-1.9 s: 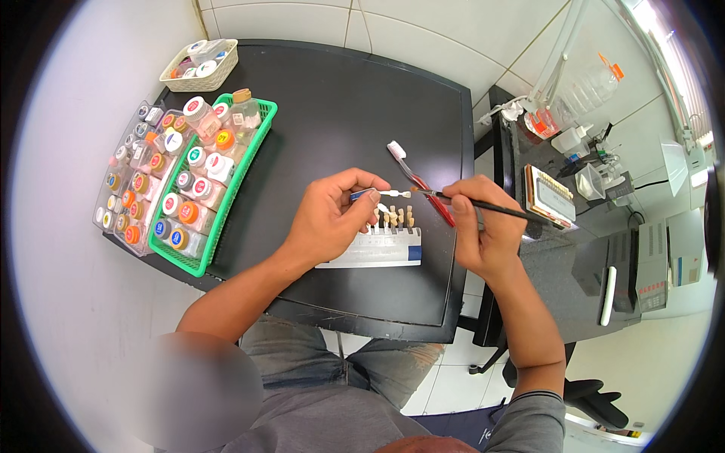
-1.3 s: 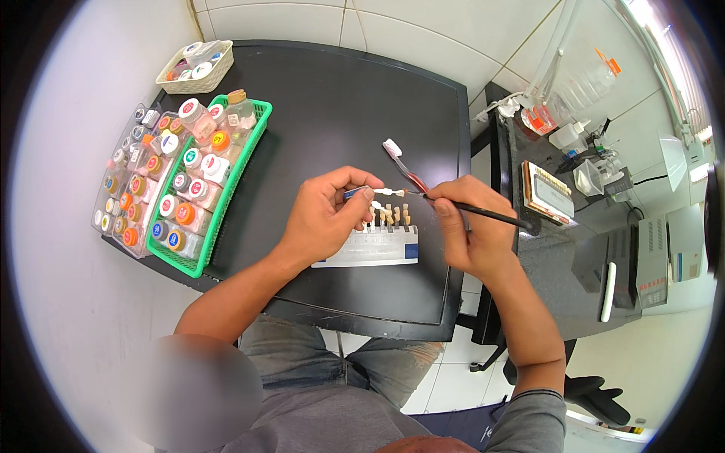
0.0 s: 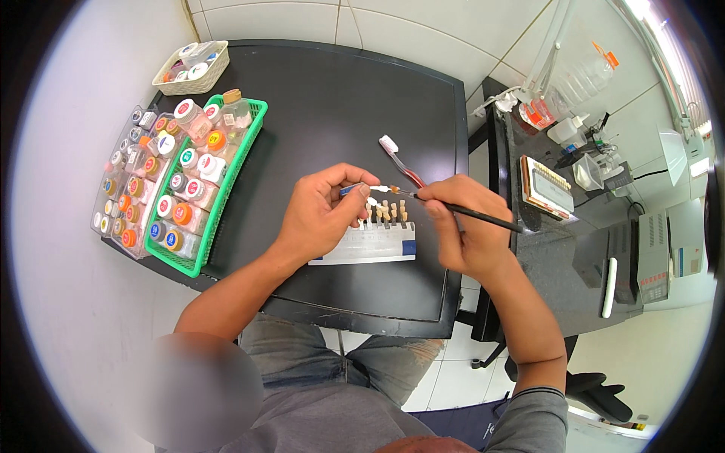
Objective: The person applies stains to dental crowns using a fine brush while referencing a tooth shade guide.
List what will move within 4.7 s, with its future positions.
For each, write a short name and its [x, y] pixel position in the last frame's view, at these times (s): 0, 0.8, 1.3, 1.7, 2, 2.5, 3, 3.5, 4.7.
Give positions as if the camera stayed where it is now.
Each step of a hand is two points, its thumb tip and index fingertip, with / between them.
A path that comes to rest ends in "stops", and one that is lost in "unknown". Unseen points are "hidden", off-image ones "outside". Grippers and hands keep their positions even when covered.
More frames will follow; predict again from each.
fine black-handled brush: [458, 210] [470, 177] [465, 189] [421, 207] [421, 224] [421, 217] [425, 211] [425, 194] [412, 229]
white and blue shade guide holder: [366, 241] [366, 241] [366, 241] [366, 241] [366, 241] [366, 241] [366, 241] [366, 241] [396, 271]
tooth shade tab with blue and white handle: [369, 189] [371, 194] [370, 191] [381, 189] [389, 197] [393, 202] [388, 195] [385, 191] [376, 236]
left hand: [368, 189]/[376, 184] [369, 197]/[377, 194] [365, 190]/[372, 186] [373, 192]/[368, 180] [380, 202]/[379, 188] [373, 210]/[384, 197] [372, 203]/[380, 191] [311, 229]/[285, 186] [357, 271]/[346, 245]
right hand: [430, 197]/[431, 193] [453, 173]/[441, 180] [439, 189]/[435, 196] [398, 223]/[401, 178] [402, 217]/[402, 191] [425, 209]/[408, 197] [421, 205]/[404, 188] [422, 192]/[407, 179] [402, 217]/[387, 215]

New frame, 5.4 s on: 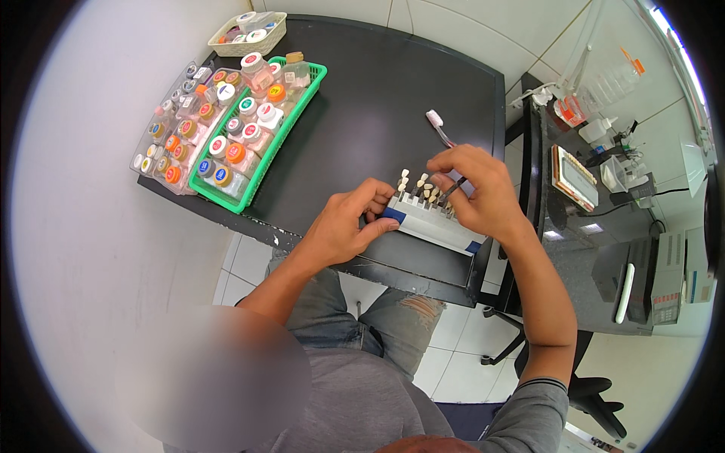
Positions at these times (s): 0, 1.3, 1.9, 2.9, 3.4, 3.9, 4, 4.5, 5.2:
fine black-handled brush: [455, 186] [441, 185] [488, 154] [492, 168] [495, 172] [486, 178] [483, 178] [472, 190] [536, 158]
white and blue shade guide holder: [434, 226] [431, 226] [420, 202] [431, 192] stops
tooth shade tabs with white handles: hidden [428, 189] [449, 159] [447, 158] [447, 167] [446, 167] [444, 169] [437, 178] [435, 147]
left hand: [395, 225]/[390, 199] [394, 224]/[393, 194] [381, 202]/[370, 174] [437, 171]/[437, 161] [438, 178]/[438, 169] [438, 179]/[441, 169] [436, 183]/[439, 172] [433, 201]/[430, 194] [429, 164]/[430, 157]
right hand: [444, 179]/[439, 172] [433, 196]/[434, 186] [460, 153]/[454, 151] [462, 160]/[457, 139] [460, 167]/[457, 151] [459, 170]/[456, 157] [460, 171]/[456, 160] [449, 178]/[443, 161] [512, 134]/[501, 125]

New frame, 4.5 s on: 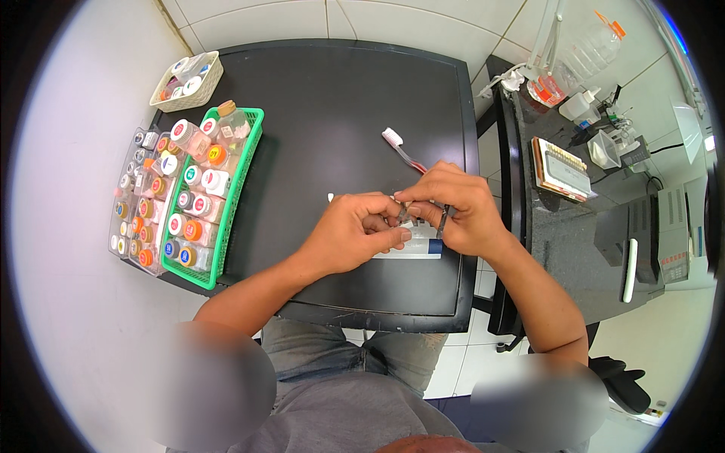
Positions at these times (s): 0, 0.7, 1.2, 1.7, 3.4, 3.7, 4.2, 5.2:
fine black-handled brush: [443, 220] [511, 177] [473, 196] [483, 204] [480, 202] [475, 205] [466, 219] [486, 208]
tooth shade tabs with white handles: [402, 211] [394, 177] [397, 179] [397, 181] [402, 191] stops
left hand: [402, 236]/[399, 226] [390, 198]/[392, 187] [392, 202]/[395, 188] [393, 203]/[397, 192] [398, 213]/[401, 205] stops
right hand: [415, 209]/[404, 194] [478, 154]/[465, 141] [437, 193]/[440, 187] [439, 192]/[445, 188] [435, 193]/[441, 192] [434, 192]/[439, 190] [428, 200]/[433, 199] [446, 190]/[452, 193]

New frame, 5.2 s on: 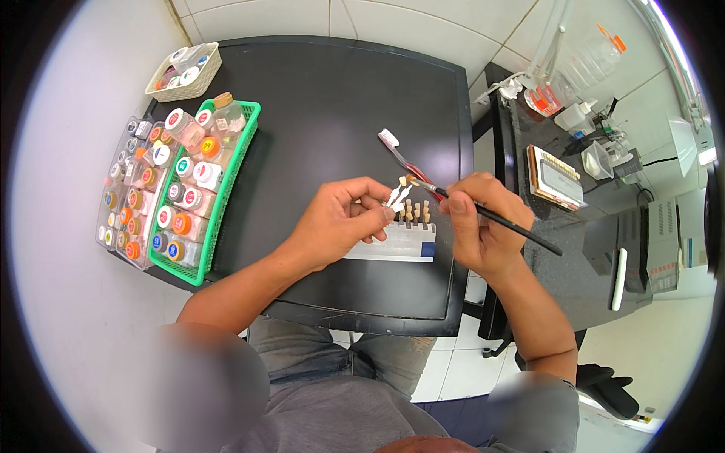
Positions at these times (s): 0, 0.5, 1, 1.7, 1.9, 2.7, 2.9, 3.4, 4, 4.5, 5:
fine black-handled brush: [483, 212] [473, 209] [477, 210] [474, 221] [481, 222] [466, 223] [460, 220] [478, 200] [472, 197] [468, 198] [472, 208]
left hand: [393, 214]/[396, 205] [391, 213]/[394, 206] [391, 213]/[394, 206] [390, 212]/[393, 204] [391, 213]/[395, 205] [393, 213]/[395, 204] [391, 212]/[394, 201] [383, 209]/[396, 191] [379, 208]/[393, 189] [381, 211]/[393, 187] [382, 207]/[388, 184]
right hand: [444, 193]/[449, 196] [440, 191]/[443, 196] [444, 190]/[449, 196] [436, 200]/[443, 203] [441, 201]/[446, 206] [422, 205]/[431, 208] [424, 207]/[427, 209] [437, 191]/[438, 194] [427, 190]/[433, 189] [422, 194]/[433, 194] [418, 205]/[429, 198]

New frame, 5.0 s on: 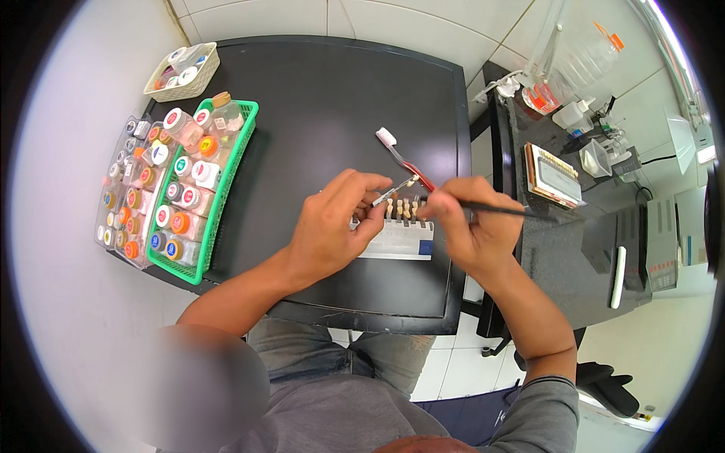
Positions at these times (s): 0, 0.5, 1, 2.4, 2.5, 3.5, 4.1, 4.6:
fine black-handled brush: [470, 205] [488, 190] [477, 190] [461, 170] [461, 168] [465, 174] [453, 187] [450, 182]
tooth shade tabs with white handles: [394, 190] [391, 176] [387, 172] [399, 182] [401, 185] [400, 191] [401, 200] [398, 197]
left hand: [380, 205]/[386, 182] [380, 195]/[382, 178] [374, 187]/[381, 178] [380, 192]/[395, 186] [383, 196]/[397, 187] [390, 210]/[393, 200] [389, 211]/[395, 201] [389, 211]/[392, 195]
right hand: [415, 202]/[426, 196] [445, 181]/[447, 183] [440, 182]/[438, 183] [415, 185]/[411, 176] [414, 183]/[411, 175] [417, 185]/[415, 170] [403, 208]/[407, 196] [403, 203]/[406, 184]

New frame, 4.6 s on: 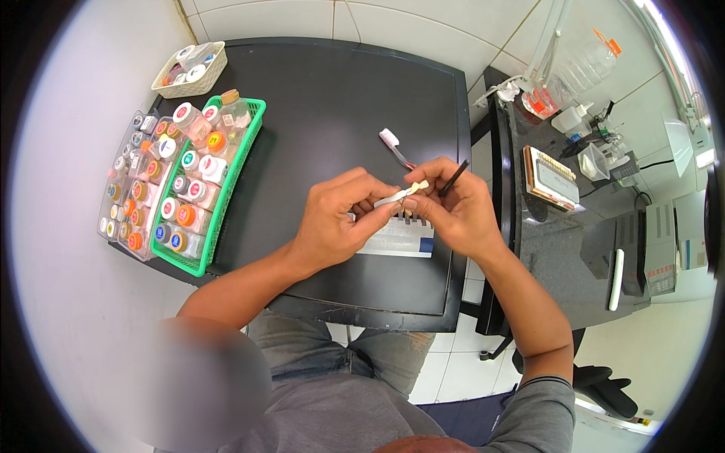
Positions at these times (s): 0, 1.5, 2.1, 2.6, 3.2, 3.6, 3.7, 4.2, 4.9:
fine black-handled brush: [451, 181] [465, 170] [437, 183] [417, 195] [404, 199] [401, 198] [400, 203] [392, 221] [387, 214]
tooth shade tabs with white handles: [401, 195] [399, 179] [387, 200] [370, 212] [368, 217] stops
left hand: [392, 208]/[396, 193] [391, 194]/[393, 174] [341, 245]/[319, 216] [350, 254]/[330, 225] [352, 258]/[334, 228] [353, 258]/[335, 228] [352, 258]/[334, 229] [352, 258]/[336, 226] [352, 260]/[346, 222]
right hand: [406, 201]/[409, 183] [418, 181]/[415, 165] [403, 193]/[396, 182] [386, 204]/[385, 192] [391, 208]/[383, 196] [386, 209]/[378, 196] [388, 213]/[378, 200] [386, 215]/[374, 207] [385, 230]/[383, 213]

